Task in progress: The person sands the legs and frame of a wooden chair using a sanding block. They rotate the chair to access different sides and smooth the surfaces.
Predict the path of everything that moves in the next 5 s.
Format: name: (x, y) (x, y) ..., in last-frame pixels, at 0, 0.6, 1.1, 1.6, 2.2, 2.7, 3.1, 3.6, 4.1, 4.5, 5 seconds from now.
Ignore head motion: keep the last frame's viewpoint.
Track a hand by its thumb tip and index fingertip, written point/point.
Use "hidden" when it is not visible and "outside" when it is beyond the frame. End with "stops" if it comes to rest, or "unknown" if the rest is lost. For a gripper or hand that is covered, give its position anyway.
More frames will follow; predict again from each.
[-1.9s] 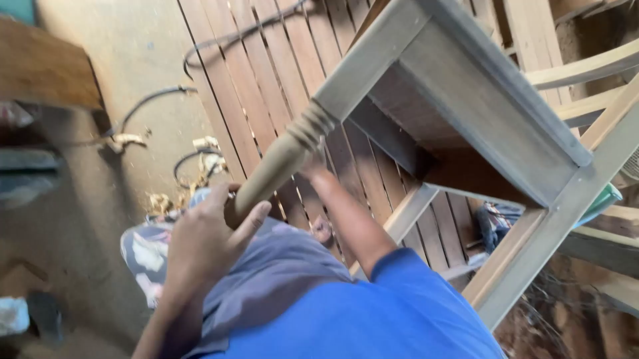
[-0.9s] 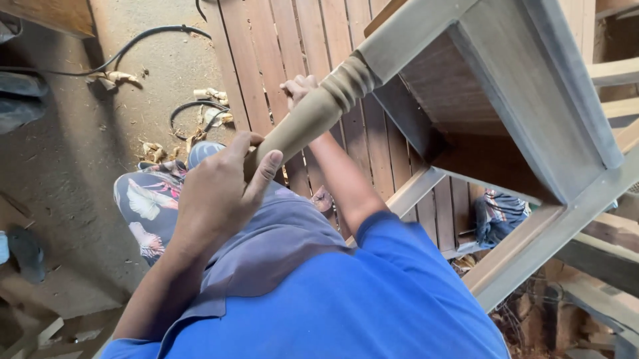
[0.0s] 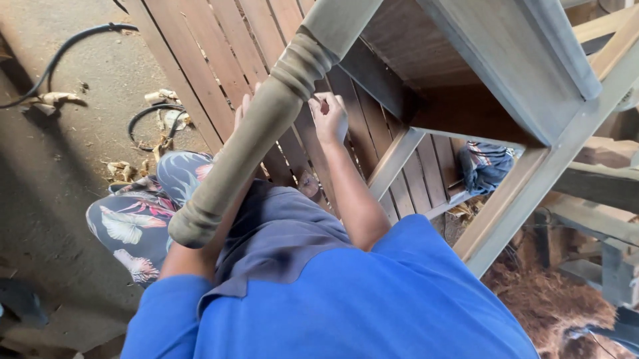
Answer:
folded piece of reddish-brown sandpaper: (321, 106) (289, 77) (296, 81) hidden hidden hidden (300, 74) hidden hidden hidden hidden
left hand: (272, 104)/(262, 106) (156, 201)/(156, 161) (260, 191)/(232, 138) (256, 177)/(235, 144) (249, 167)/(231, 140) (236, 164)/(218, 141) (236, 161)/(222, 143) (239, 167)/(223, 151) (241, 170)/(227, 154) (253, 172)/(235, 149) (256, 178)/(241, 155)
right hand: (310, 101)/(316, 99) (283, 91)/(281, 88) (293, 95)/(289, 96) (275, 92)/(277, 73) (272, 81)/(277, 68) (295, 81)/(294, 74) (283, 80)/(276, 77) (275, 94)/(273, 88) (269, 72)/(264, 71) (272, 84)/(270, 88) (275, 79)/(270, 86)

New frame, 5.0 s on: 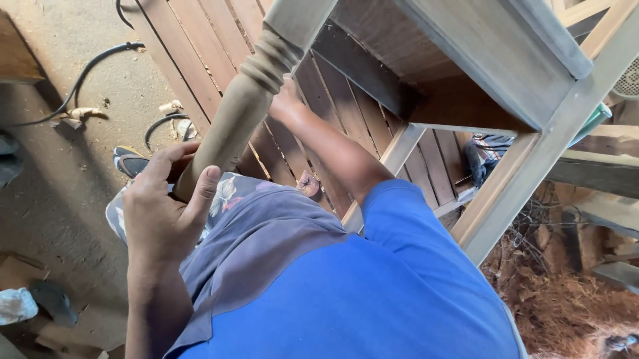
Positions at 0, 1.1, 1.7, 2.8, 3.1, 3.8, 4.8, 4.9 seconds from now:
folded piece of reddish-brown sandpaper: hidden hidden (295, 103) (283, 106) (307, 100) (286, 93) (289, 101) (285, 94)
left hand: (213, 168)/(200, 147) (213, 161)/(192, 136) (206, 162)/(187, 139) (202, 167)/(185, 143) (203, 156)/(187, 136) (198, 158)/(182, 140) stops
right hand: (266, 83)/(261, 90) (255, 90)/(254, 97) (258, 102)/(259, 109) (250, 109)/(254, 119) (319, 72)/(289, 80) (283, 96)/(282, 75) (283, 97)/(280, 87) (280, 89)/(282, 85)

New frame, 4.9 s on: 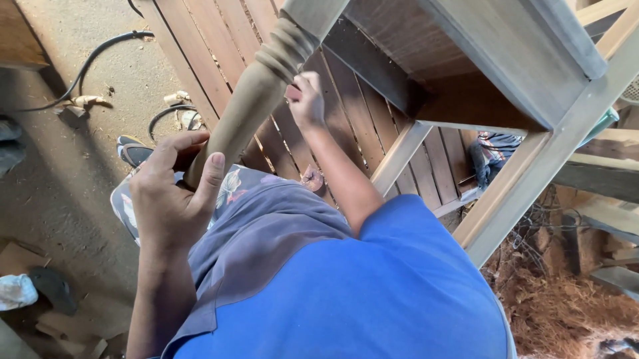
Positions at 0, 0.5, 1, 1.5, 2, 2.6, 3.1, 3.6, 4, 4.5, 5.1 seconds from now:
folded piece of reddish-brown sandpaper: (294, 93) (300, 96) (315, 78) (310, 81) (318, 87) (315, 74) (311, 94) (304, 92) (313, 98) (294, 89) (294, 94)
right hand: (290, 88)/(291, 84) (298, 90)/(295, 90) (292, 58)/(288, 49) (285, 61)/(283, 44) (298, 79)/(300, 58) (292, 78)/(319, 47) (293, 81)/(304, 57) (288, 88)/(294, 88) (290, 84)/(297, 84) (279, 92)/(297, 97) (281, 92)/(289, 95)

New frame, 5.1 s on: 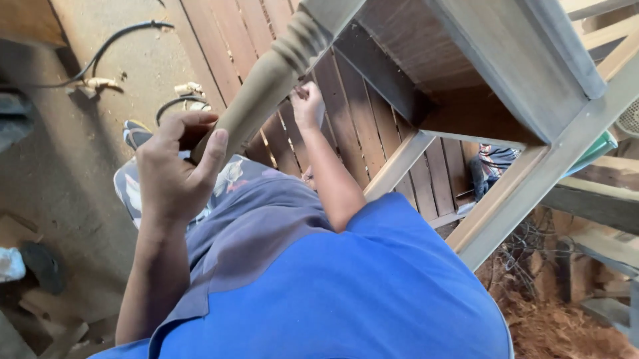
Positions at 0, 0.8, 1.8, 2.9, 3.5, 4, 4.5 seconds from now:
folded piece of reddish-brown sandpaper: (304, 94) (314, 92) (307, 86) (342, 68) (337, 71) (344, 62) (328, 80)
right hand: (292, 91)/(299, 95) (279, 65)/(290, 63) (280, 76)/(299, 77) (321, 51)/(323, 54) (327, 53)/(326, 48) (331, 40)/(332, 47) (311, 76)/(326, 82)

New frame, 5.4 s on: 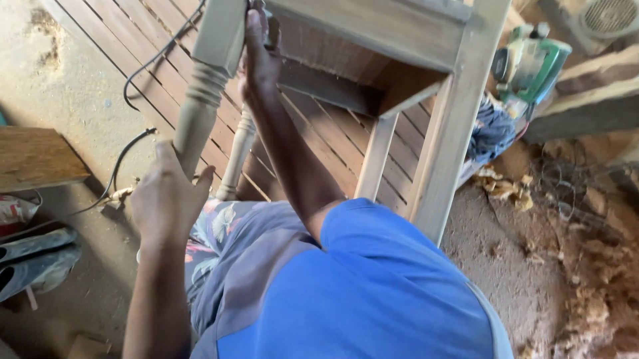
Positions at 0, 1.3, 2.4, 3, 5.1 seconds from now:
folded piece of reddish-brown sandpaper: (268, 32) (253, 39) (255, 31) (245, 14) (250, 7)
left hand: (210, 169)/(174, 157) (205, 157)/(173, 164) (203, 152)/(174, 160) stops
right hand: (252, 16)/(254, 3) (257, 14)/(217, 10) (250, 9)/(253, 11) (229, 4)/(225, 13) (229, 5)/(251, 5)

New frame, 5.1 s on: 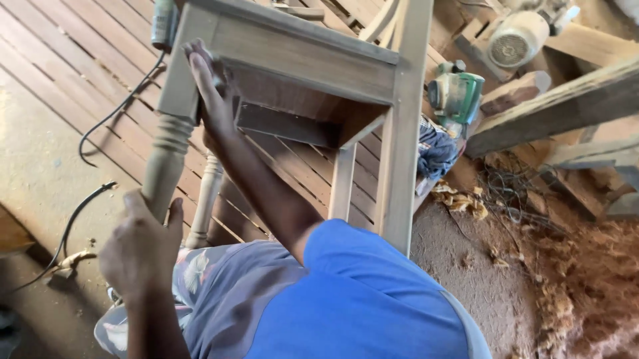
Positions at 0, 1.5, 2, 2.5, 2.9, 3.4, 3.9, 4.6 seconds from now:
folded piece of reddish-brown sandpaper: (215, 68) (281, 30) outside (299, 73) (233, 60) (267, 67) (284, 64) (268, 63)
left hand: (180, 201)/(146, 210) (209, 105)/(213, 64) (373, 132)/(374, 82) (213, 88)/(178, 73) (190, 64)/(196, 107) (193, 65)/(185, 99) (198, 69)/(196, 103) (193, 66)/(190, 91)
right hand: (195, 68)/(215, 65) (298, 38)/(295, 36) outside (292, 85)/(303, 60) (237, 63)/(219, 31) (271, 78)/(259, 40) (282, 83)/(262, 39) (261, 83)/(256, 14)

